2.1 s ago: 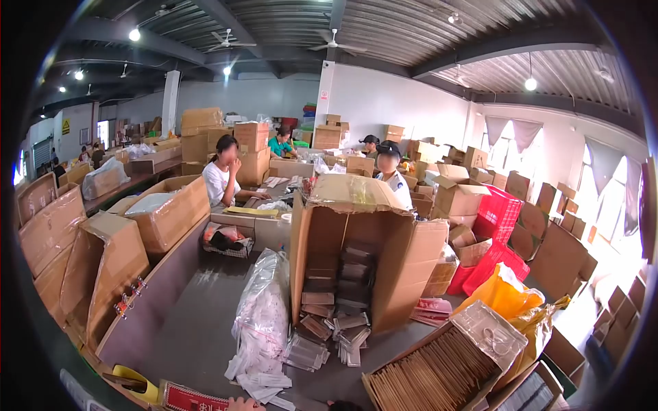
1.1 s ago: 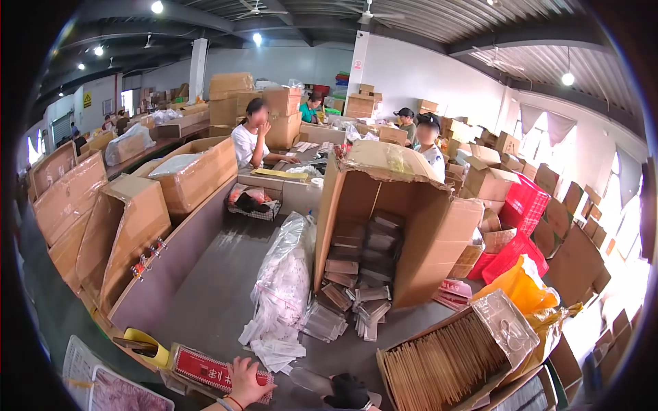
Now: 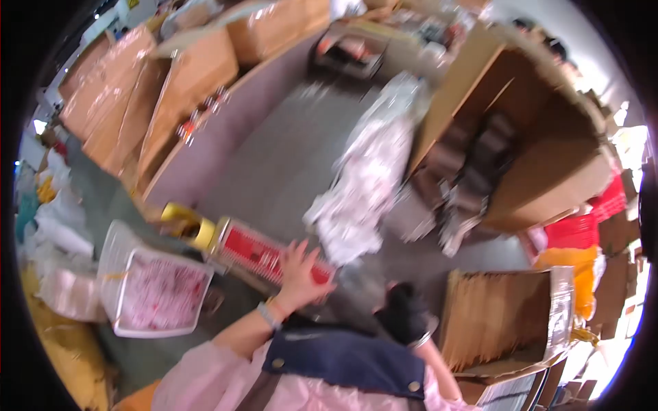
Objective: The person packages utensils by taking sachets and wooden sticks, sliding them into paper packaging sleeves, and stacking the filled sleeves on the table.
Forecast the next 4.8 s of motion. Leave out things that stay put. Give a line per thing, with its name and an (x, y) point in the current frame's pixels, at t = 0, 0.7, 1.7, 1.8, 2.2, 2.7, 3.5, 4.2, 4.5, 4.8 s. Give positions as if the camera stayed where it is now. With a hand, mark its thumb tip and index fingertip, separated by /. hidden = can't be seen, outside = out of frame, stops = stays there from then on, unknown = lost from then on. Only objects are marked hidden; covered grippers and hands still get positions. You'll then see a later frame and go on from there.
long shiny guide strip: (382, 295) (374, 310) (349, 297) (343, 296) (355, 300) stops
pair of wooden sticks: hidden hidden hidden hidden hidden hidden hidden (415, 293) (396, 284) (374, 300)
white sachet: hidden hidden hidden hidden hidden (365, 232) (408, 239) (424, 274) (370, 303) (363, 300)
clear flat packet: hidden hidden hidden hidden hidden (423, 250) (415, 251) (422, 274) (374, 306) (366, 298)
left hand: (332, 286)/(317, 251) (329, 288)/(315, 253) (327, 290)/(314, 252) (325, 285)/(319, 247) (353, 261)/(371, 240) (365, 250)/(366, 246) (406, 260)/(416, 248) (408, 279)/(414, 271) (354, 306)/(362, 295) (331, 303)/(342, 278)
right hand: (377, 313)/(389, 288) (365, 321)/(376, 295) (334, 310)/(342, 280) (343, 303)/(353, 271) (394, 230)/(408, 206) (424, 278)/(435, 263) (491, 330)/(496, 329) (413, 308)/(419, 302) (416, 309)/(418, 298) (402, 317)/(402, 304)

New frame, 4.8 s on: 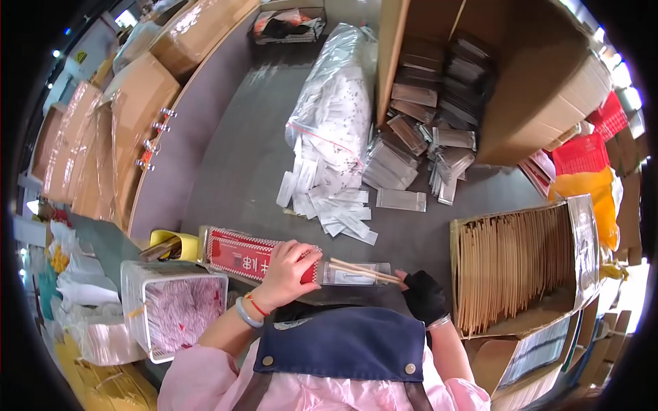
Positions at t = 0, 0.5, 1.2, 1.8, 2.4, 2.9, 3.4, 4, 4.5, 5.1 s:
red paper sleeve: (262, 259) (275, 261) (237, 220) (222, 200) stops
red paper sleeve: hidden (230, 247) (230, 247) (253, 251) (261, 256) (261, 256) (261, 256) (259, 255) (277, 262) (277, 260)
long shiny guide strip: (347, 273) (347, 273) (382, 256) (375, 277) (347, 272) stops
pair of wooden sticks: hidden hidden hidden hidden hidden hidden hidden (448, 252) (353, 267) hidden
white sachet: (287, 189) (287, 189) (287, 189) (287, 189) (286, 188) (316, 199) (381, 190) (353, 274) (348, 262) hidden
clear flat packet: (401, 200) (401, 200) (401, 200) (401, 200) (401, 200) (401, 200) (404, 202) (359, 276) (354, 265) hidden
left hand: (319, 286)/(322, 257) (331, 285)/(335, 254) (287, 243)/(288, 238) (317, 270)/(293, 235) (290, 200)/(278, 185) (325, 214)/(322, 212) (391, 206)/(395, 194) (334, 280)/(336, 266) (332, 284)/(340, 253) (340, 282)/(347, 253)
right hand: (403, 285)/(400, 270) (389, 272)/(389, 263) (376, 277)/(385, 247) (369, 294)/(375, 263) (390, 266)/(402, 240) (502, 272)/(514, 264) (514, 281)/(520, 277) (465, 275)/(469, 259) (370, 275)/(368, 263) (361, 269)/(365, 262)

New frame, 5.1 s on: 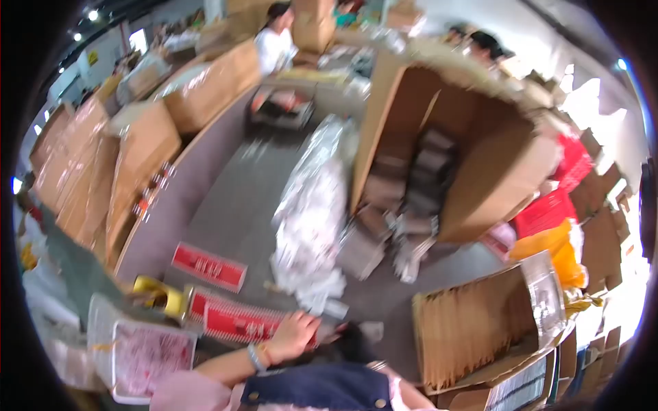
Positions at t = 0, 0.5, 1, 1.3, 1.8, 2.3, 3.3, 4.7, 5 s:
red paper sleeve: (257, 325) (255, 315) (221, 279) stops
red paper sleeve: (224, 303) (224, 303) (239, 310) (238, 310) (236, 310) (236, 310) (238, 313) (240, 318) (240, 319)
long shiny guide strip: (344, 331) (349, 330) (354, 329) (360, 331) stops
left hand: (314, 347)/(321, 322) (321, 347)/(321, 336) (285, 344)/(296, 330) (286, 352)/(297, 334) (287, 338)/(295, 326) (287, 337)/(296, 326) (291, 340)/(296, 325) (288, 350)/(297, 330) (284, 348)/(297, 330)
right hand: (333, 337)/(337, 331) (327, 336)/(333, 316) (353, 327)/(361, 309) (511, 197)/(530, 195) (561, 121)/(574, 118) (556, 133)/(569, 134) (584, 145)/(595, 144) (619, 161)/(625, 162) (598, 168)/(603, 160)

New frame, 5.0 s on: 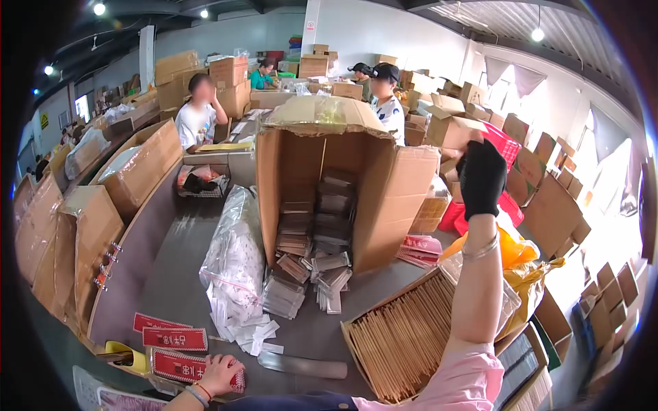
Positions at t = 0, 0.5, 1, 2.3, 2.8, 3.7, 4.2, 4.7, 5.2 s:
red paper sleeve: (196, 370) (194, 372) (194, 368) (194, 368) (194, 368) (199, 369) (196, 370) (207, 374) (176, 332)
long shiny guide strip: (302, 366) (300, 366) (308, 370) (256, 369) (256, 369) (256, 369) (256, 369) (256, 369) (275, 356)
pair of wooden sticks: hidden hidden hidden hidden hidden hidden (285, 378) (256, 367) hidden
white sachet: hidden hidden hidden (266, 328) (266, 332) (271, 370) (268, 373) hidden hidden
clear flat packet: hidden hidden hidden hidden (279, 339) (280, 375) (280, 376) hidden hidden
left hand: (238, 389)/(242, 371) (244, 393)/(244, 367) (244, 377)/(223, 352) (264, 339)/(259, 331) (262, 336)/(258, 334) (269, 376)/(269, 368) (239, 389)/(236, 365) (255, 381)/(253, 359) (211, 351)/(209, 341)
right hand: (461, 150)/(467, 140) (307, 356)/(307, 338) (307, 386)/(311, 368) (276, 311)/(280, 287) (292, 341)/(285, 326) (424, 346)/(428, 340) (310, 380)/(302, 372) (262, 378)/(261, 365) (287, 372)/(287, 349)

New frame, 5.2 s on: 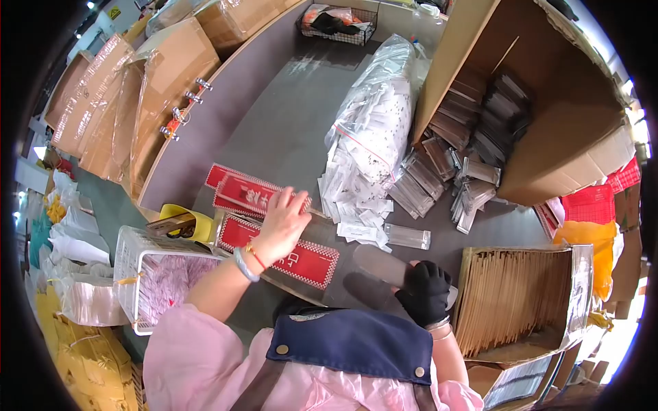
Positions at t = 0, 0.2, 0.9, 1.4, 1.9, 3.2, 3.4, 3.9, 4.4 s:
red paper sleeve: (263, 197) (257, 168) stops
red paper sleeve: (279, 252) (278, 250) (276, 250) (276, 250) (276, 250) (296, 261) (296, 260) (257, 185) (252, 175)
red paper sleeve: hidden hidden hidden hidden hidden (264, 231) (264, 231) (264, 231) (275, 247)
long shiny guide strip: (403, 275) (396, 281) (377, 279) (377, 279) (377, 279) (377, 279) (377, 279) (404, 279) (380, 287)
pair of wooden sticks: hidden hidden hidden hidden (527, 302) (372, 274) (364, 274) hidden hidden
white sachet: hidden hidden hidden (404, 236) (425, 227) hidden hidden hidden hidden
clear flat packet: (407, 236) (407, 236) (407, 236) (411, 238) (421, 229) hidden hidden hidden hidden
left hand: (310, 236)/(312, 223) (333, 274)/(320, 237) (347, 248)/(347, 229) (399, 241)/(398, 234) (415, 233)/(414, 229) (354, 285)/(365, 258) (360, 278)/(369, 261) (318, 248)/(317, 226) (335, 273)/(321, 234)
right hand: (395, 291)/(411, 265) (389, 298)/(402, 270) (398, 281)/(413, 259) (508, 318)/(518, 313) (516, 313)/(522, 308) (372, 281)/(381, 269) (360, 283)/(374, 267) (388, 293)/(403, 268) (360, 298)/(373, 270)

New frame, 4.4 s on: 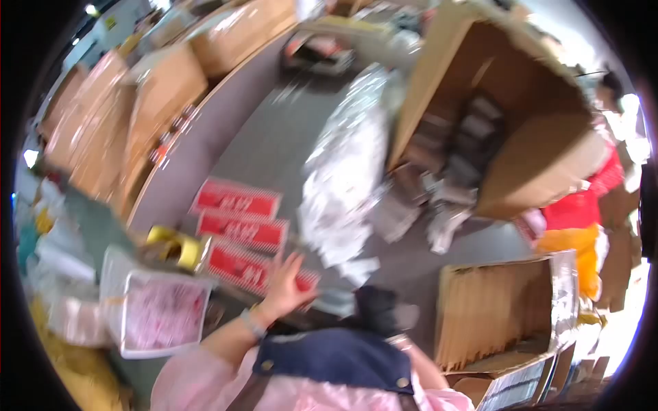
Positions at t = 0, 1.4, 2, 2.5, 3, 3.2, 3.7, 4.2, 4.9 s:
white sachet: hidden (379, 270) (389, 255) (388, 267) (388, 282) (387, 288) (354, 309) (353, 307) (350, 304)
clear flat packet: hidden hidden (387, 252) (395, 251) (391, 258) (391, 287) (360, 308) (359, 305) (356, 303)
left hand: (317, 295)/(302, 259) (371, 267)/(372, 264) (385, 256)/(385, 251) (387, 256)/(394, 250) (384, 266)/(390, 258) (381, 295)/(385, 286) (341, 312)/(349, 300) (340, 307)/(350, 299) (340, 300)/(339, 297)
right hand: (341, 319)/(353, 292) (554, 284)/(574, 268) (493, 326)/(500, 320) (486, 329)/(494, 329) (490, 330)/(496, 327) (509, 329)/(512, 328) unknown

